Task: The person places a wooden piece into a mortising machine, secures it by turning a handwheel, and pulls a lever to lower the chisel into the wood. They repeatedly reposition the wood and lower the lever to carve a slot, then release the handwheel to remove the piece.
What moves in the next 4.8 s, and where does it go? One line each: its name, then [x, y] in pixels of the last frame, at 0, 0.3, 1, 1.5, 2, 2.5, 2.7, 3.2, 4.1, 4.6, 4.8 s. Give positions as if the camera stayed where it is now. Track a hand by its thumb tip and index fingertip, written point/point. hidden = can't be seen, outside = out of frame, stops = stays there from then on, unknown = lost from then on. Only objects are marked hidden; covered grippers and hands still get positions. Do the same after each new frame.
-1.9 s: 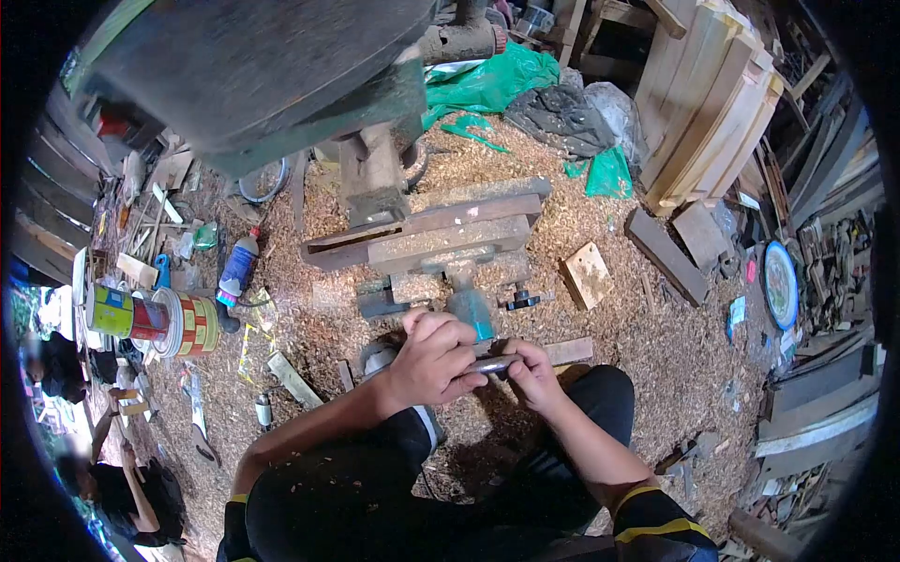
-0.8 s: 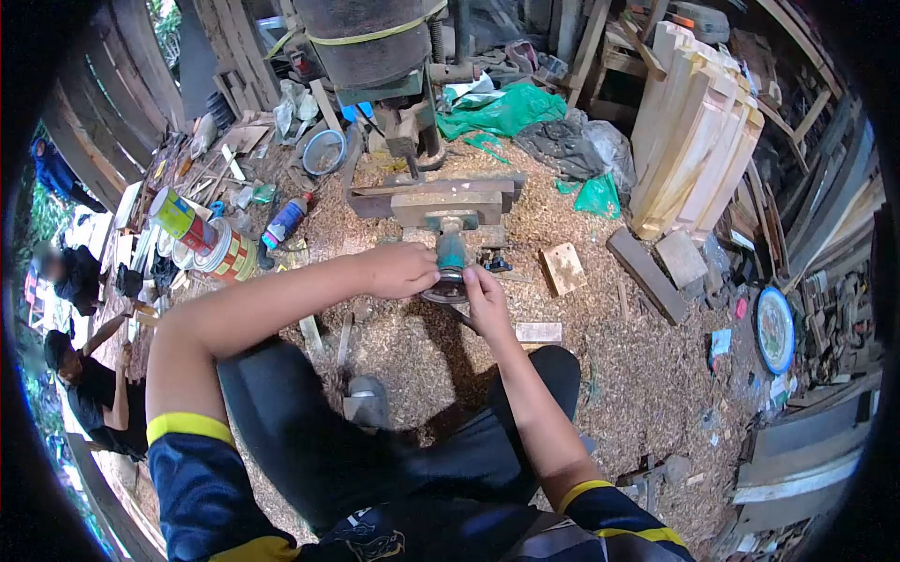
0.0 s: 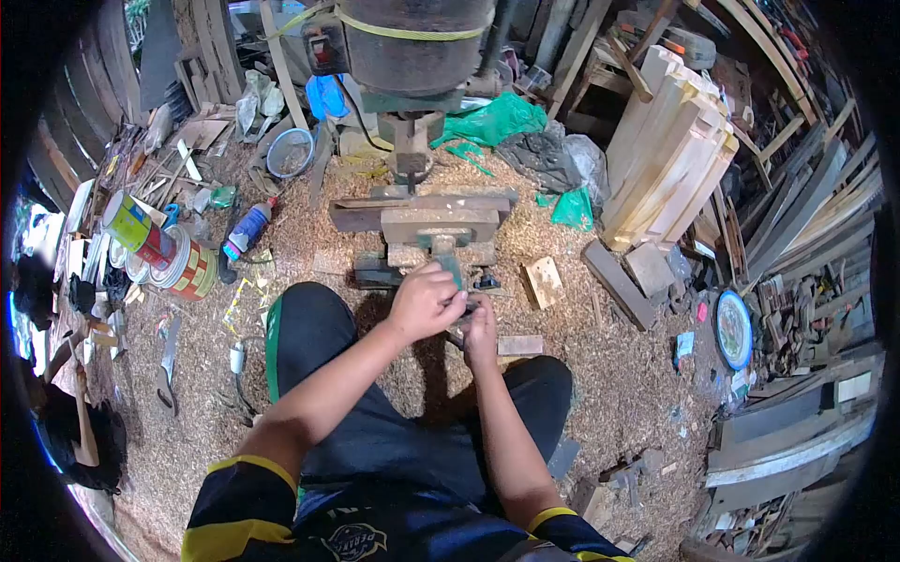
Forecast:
left hand: [460, 295]/[446, 302] [457, 295]/[443, 302] [433, 291]/[428, 300] [446, 287]/[440, 292] [465, 293]/[452, 300] [441, 292]/[435, 300] [429, 292]/[431, 301] [428, 291]/[430, 300] [444, 288]/[437, 299] [432, 290]/[429, 300] [435, 290]/[431, 299]

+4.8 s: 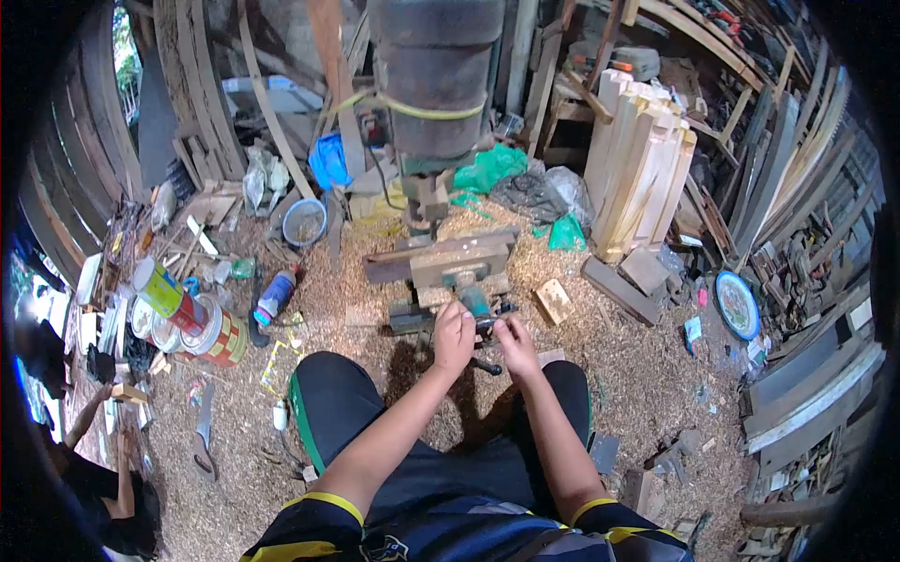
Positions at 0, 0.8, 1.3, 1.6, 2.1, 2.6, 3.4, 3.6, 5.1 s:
green lever with black grip: [503, 63] [503, 63] [491, 47] [521, 74] [535, 108] [536, 94] [525, 174] [522, 173] [523, 63]
left hand: [470, 312]/[467, 322] [480, 289]/[474, 307] stops
right hand: [496, 321]/[493, 322] [528, 48]/[518, 50] outside outside [600, 10]/[589, 60] outside/[591, 50] [619, 194]/[600, 223] [618, 203]/[598, 229] outside

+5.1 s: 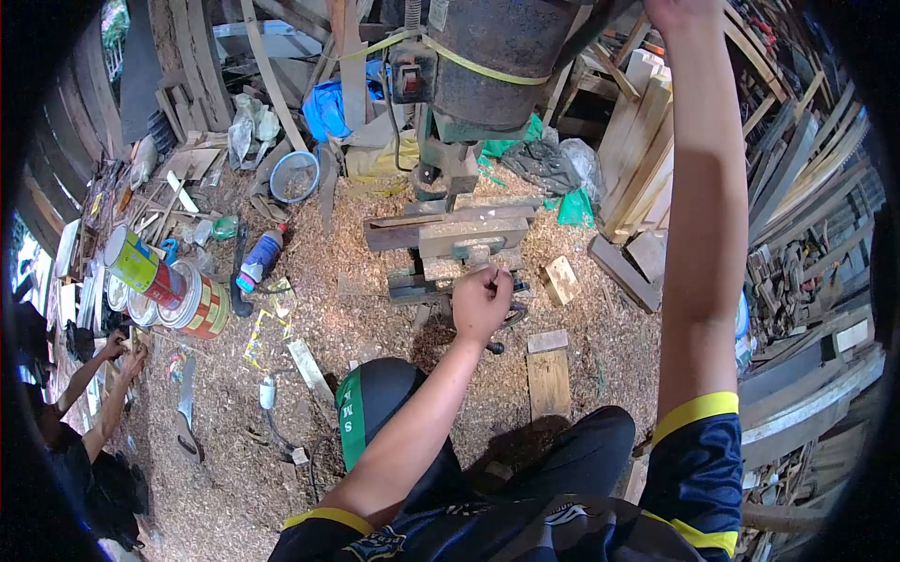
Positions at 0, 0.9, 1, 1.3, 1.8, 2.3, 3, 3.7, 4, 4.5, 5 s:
black metal handwheel: [509, 312] [489, 317] [489, 317] [489, 317] [489, 317] [489, 317] [499, 316] [505, 316] stops
green lever with black grip: [591, 28] [549, 78] stops
left hand: [505, 270]/[499, 286] [410, 247]/[408, 259] [417, 251]/[402, 257] [414, 106]/[364, 83] [404, 73]/[318, 71] [451, 282]/[450, 290] [496, 294]/[489, 306] [506, 288]/[491, 305] [511, 295]/[498, 310] [498, 296]/[492, 307] [498, 296]/[490, 305]

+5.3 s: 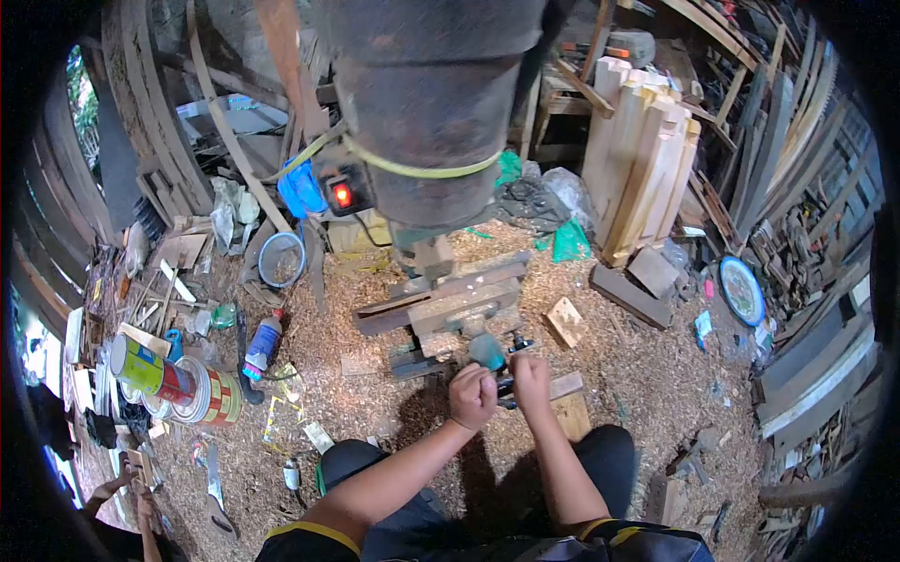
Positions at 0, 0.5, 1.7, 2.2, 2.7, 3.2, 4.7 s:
green lever with black grip: [541, 49] [541, 49] [625, 278] [617, 277] [606, 285] [579, 298] [558, 330]
left hand: [491, 375]/[488, 384] [461, 357]/[474, 365] [482, 365]/[486, 373] stops
right hand: [520, 354]/[513, 377] [530, 288]/[526, 293] [754, 382]/[695, 376] [743, 423]/[673, 401] [680, 444]/[659, 418] [646, 456]/[631, 434] [602, 472]/[591, 447]

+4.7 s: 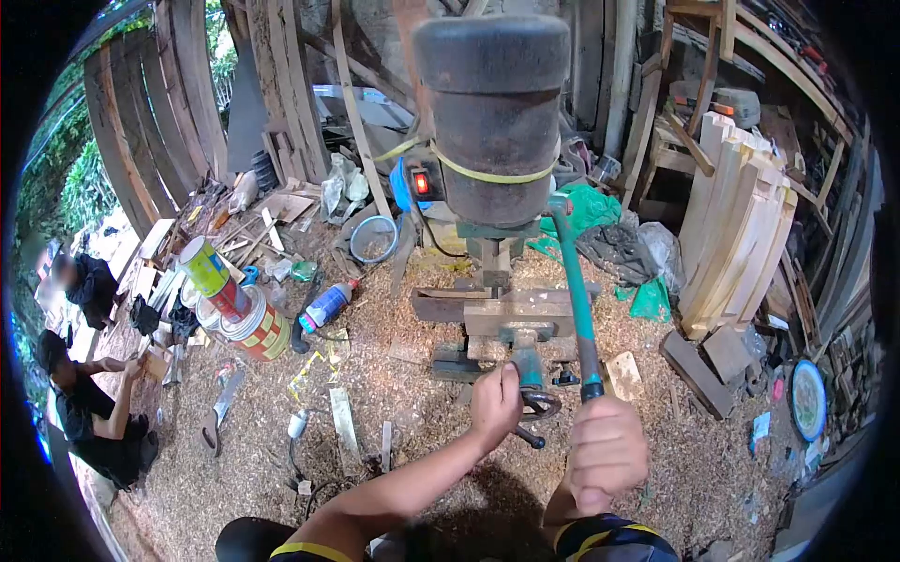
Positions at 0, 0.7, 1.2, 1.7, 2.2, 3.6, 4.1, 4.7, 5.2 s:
green lever with black grip: [581, 312] [608, 40] outside outside outside stops
left hand: [510, 366]/[513, 384] [516, 370]/[516, 379] [520, 373]/[521, 377] [524, 379]/[518, 382] [525, 384]/[521, 384] [519, 379]/[517, 381] stops

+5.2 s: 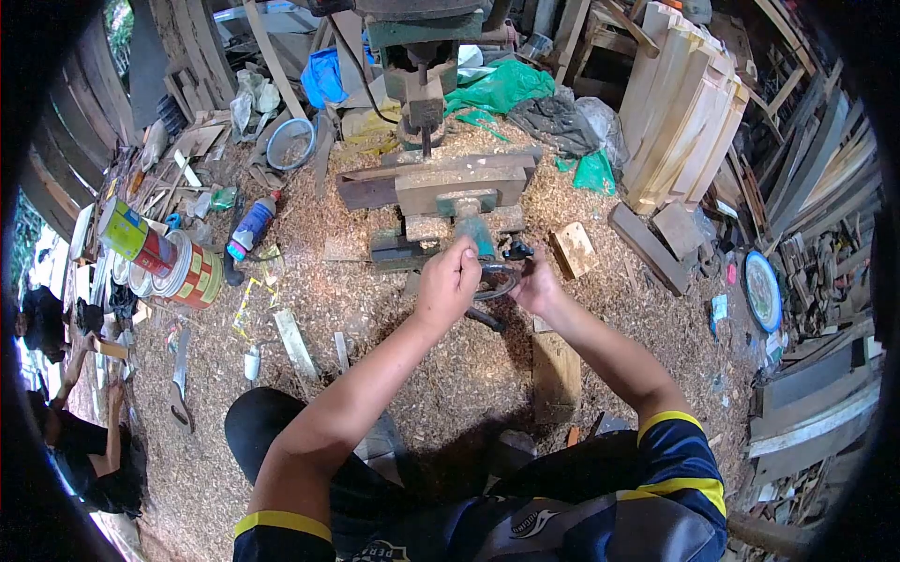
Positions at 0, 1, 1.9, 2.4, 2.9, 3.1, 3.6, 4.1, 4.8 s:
green lever with black grip: hidden hidden hidden hidden outside outside [530, 76] [512, 124] [499, 177]
right hand: [535, 243]/[507, 257] [520, 238]/[519, 250] [533, 235]/[511, 245] outside unknown

